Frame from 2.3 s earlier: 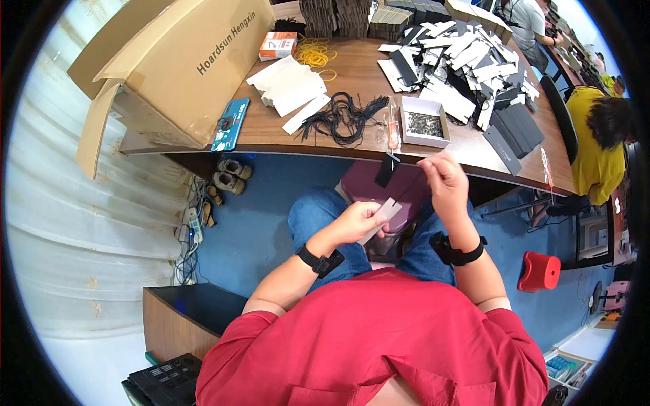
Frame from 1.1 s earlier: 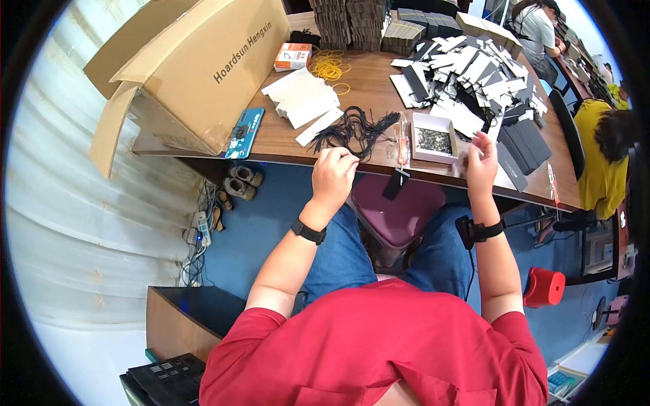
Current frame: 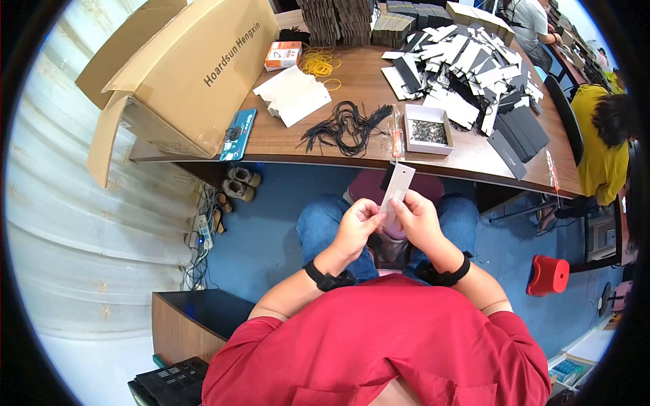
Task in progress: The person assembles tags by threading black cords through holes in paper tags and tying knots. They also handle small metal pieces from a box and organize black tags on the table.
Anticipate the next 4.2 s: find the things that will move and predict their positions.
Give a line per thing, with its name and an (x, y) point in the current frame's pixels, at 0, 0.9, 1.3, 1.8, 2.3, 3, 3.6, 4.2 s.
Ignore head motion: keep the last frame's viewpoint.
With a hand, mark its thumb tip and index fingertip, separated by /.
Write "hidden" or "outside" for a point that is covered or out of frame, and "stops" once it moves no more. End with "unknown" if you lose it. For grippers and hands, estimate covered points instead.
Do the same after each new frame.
white paper tag: (397, 193) (395, 169) stops
black cord: hidden (362, 159) (365, 162) (434, 211) (392, 216) (395, 181) (395, 164) (401, 164)
small metal safety pin: hidden hidden hidden hidden hidden (435, 125) (426, 125) (399, 157)
left hand: (379, 210)/(375, 207) (359, 168)/(359, 164) (361, 169)/(363, 158) (367, 175)/(364, 154) (382, 182)/(395, 180) (400, 178)/(406, 181) (395, 163)/(401, 163) (396, 171)/(402, 169)
right hand: (392, 201)/(390, 198) (375, 186)/(374, 179) (370, 173)/(371, 171) (429, 192)/(430, 205) (395, 238)/(401, 238) (437, 133)/(437, 130) (430, 130)/(427, 126) (408, 163)/(400, 155)

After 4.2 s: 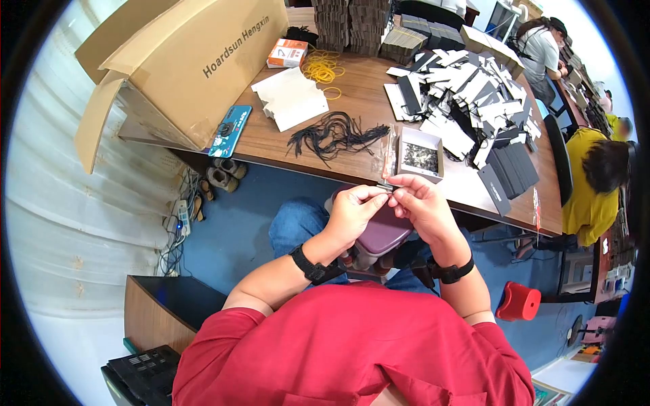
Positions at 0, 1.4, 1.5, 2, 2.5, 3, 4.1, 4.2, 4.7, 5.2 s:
black cord: (390, 191) (355, 215) (352, 210) (327, 183) (389, 208) (393, 208) (400, 208) (402, 205) (400, 213) (396, 218)
small metal safety pin: (389, 184) (379, 231) (386, 229) hidden hidden hidden hidden hidden hidden hidden
left hand: (384, 197)/(390, 195) (327, 163)/(333, 166) (311, 157)/(317, 161) (322, 172)/(325, 174) (385, 207)/(386, 210) (392, 212)/(392, 212) (388, 213)/(394, 210) (384, 208)/(388, 206) (398, 213)/(400, 213) (394, 220)/(393, 219)
right hand: (397, 191)/(390, 182) (382, 231)/(380, 235) (389, 231)/(388, 234) (411, 232)/(406, 220) (397, 214)/(398, 188) (402, 211)/(398, 205) (410, 210)/(412, 206) (413, 209)/(417, 205) (404, 220)/(409, 217) (402, 219)/(406, 218)

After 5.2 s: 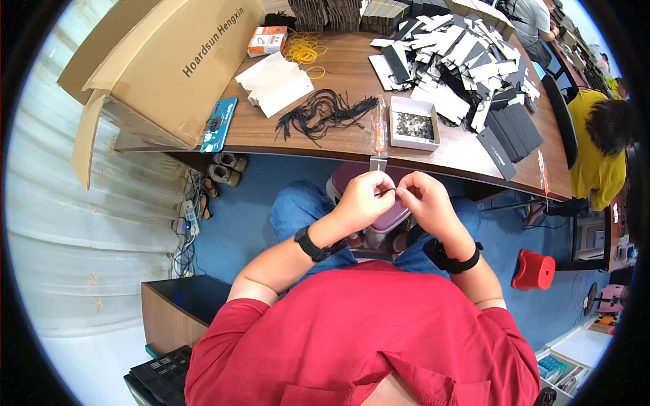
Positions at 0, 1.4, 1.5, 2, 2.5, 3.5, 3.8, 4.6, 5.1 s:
black cord: (393, 191) (382, 196) (382, 197) (401, 186) (396, 181) (379, 185) (380, 185) (378, 181) (376, 180)
left hand: (391, 194)/(390, 193) (389, 179)/(391, 180) (389, 181)/(393, 181) (393, 186)/(394, 186) (395, 181)/(396, 183) (368, 176)/(375, 177) (375, 185)/(377, 183) stops
right hand: (399, 191)/(403, 190) (399, 187)/(402, 182) (402, 185)/(404, 182) (408, 189)/(411, 191) (402, 189)/(404, 178) (389, 188)/(391, 184) (382, 190)/(380, 190) (389, 182)/(388, 177) (384, 173)/(384, 165)

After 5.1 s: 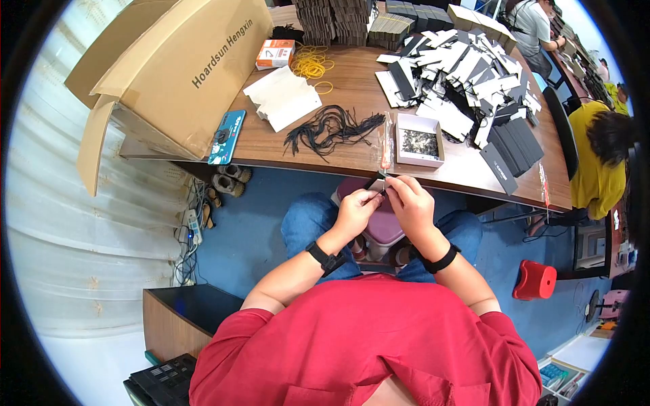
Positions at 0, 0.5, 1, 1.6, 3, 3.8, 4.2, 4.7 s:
right hand: (390, 190)/(391, 182) (392, 194)/(390, 183) (391, 195)/(388, 183) (390, 191)/(389, 180) (383, 200)/(387, 195) (387, 197)/(388, 196) (389, 195)/(390, 193) (392, 191)/(393, 185)

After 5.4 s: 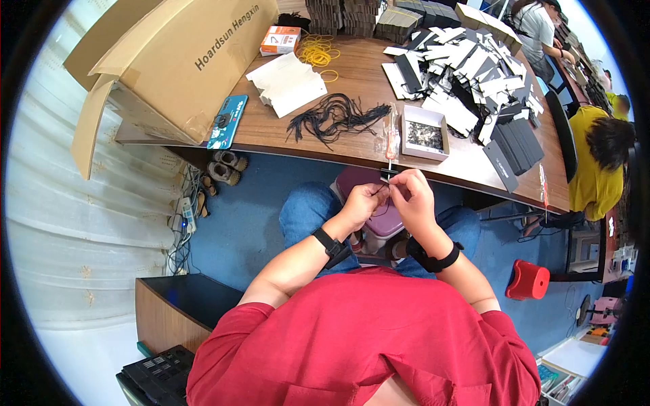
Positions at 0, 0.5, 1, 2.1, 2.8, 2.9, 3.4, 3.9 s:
white paper tag: (386, 183) (382, 189) (390, 192) (395, 201) (397, 201) (392, 202) hidden hidden
black cord: (382, 208) (379, 210) (387, 198) (381, 205) (383, 201) (387, 202) (378, 183) (377, 203)
left hand: (387, 191)/(390, 196) (384, 193)/(387, 198) (382, 196)/(384, 199) (367, 207)/(369, 210) (372, 200)/(370, 206) (380, 202)/(378, 207) (376, 190)/(378, 191) (360, 192)/(362, 195)
right hand: (393, 187)/(394, 182) (389, 186)/(389, 185) (406, 181)/(404, 183) (422, 197)/(418, 199) (426, 192)/(411, 188) (428, 196)/(410, 189) (388, 212)/(391, 208) (409, 209)/(405, 205)

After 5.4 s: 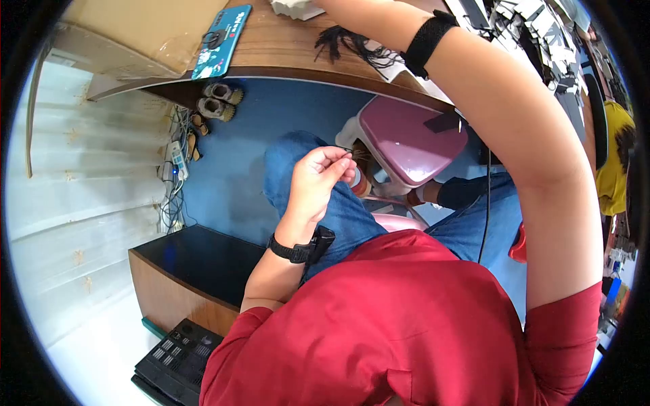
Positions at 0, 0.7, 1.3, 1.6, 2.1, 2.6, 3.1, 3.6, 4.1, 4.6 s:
black cord: (349, 153) (397, 169) (409, 155) (427, 158) (433, 166) (450, 159) (446, 158) (456, 134) (453, 133) (451, 138)
white paper tag: hidden outside (510, 2) (470, 152) (442, 134) (463, 126) stops
left hand: (345, 160)/(347, 154) (383, 165)/(389, 159) (393, 145)/(396, 141) (417, 145)/(421, 141) (424, 140)/(429, 135) (434, 160)/(441, 158) (431, 168)/(441, 146) (452, 133)/(450, 130) (451, 135)/(452, 132) (451, 139)/(451, 139)
right hand: (327, 10)/(327, 5) outside (572, 40)/(550, 9) (473, 184)/(473, 179) (441, 160)/(436, 161) (475, 151)/(461, 154) (457, 166)/(456, 173) (462, 133)/(457, 136) (452, 135)/(447, 138) (483, 125)/(482, 120)

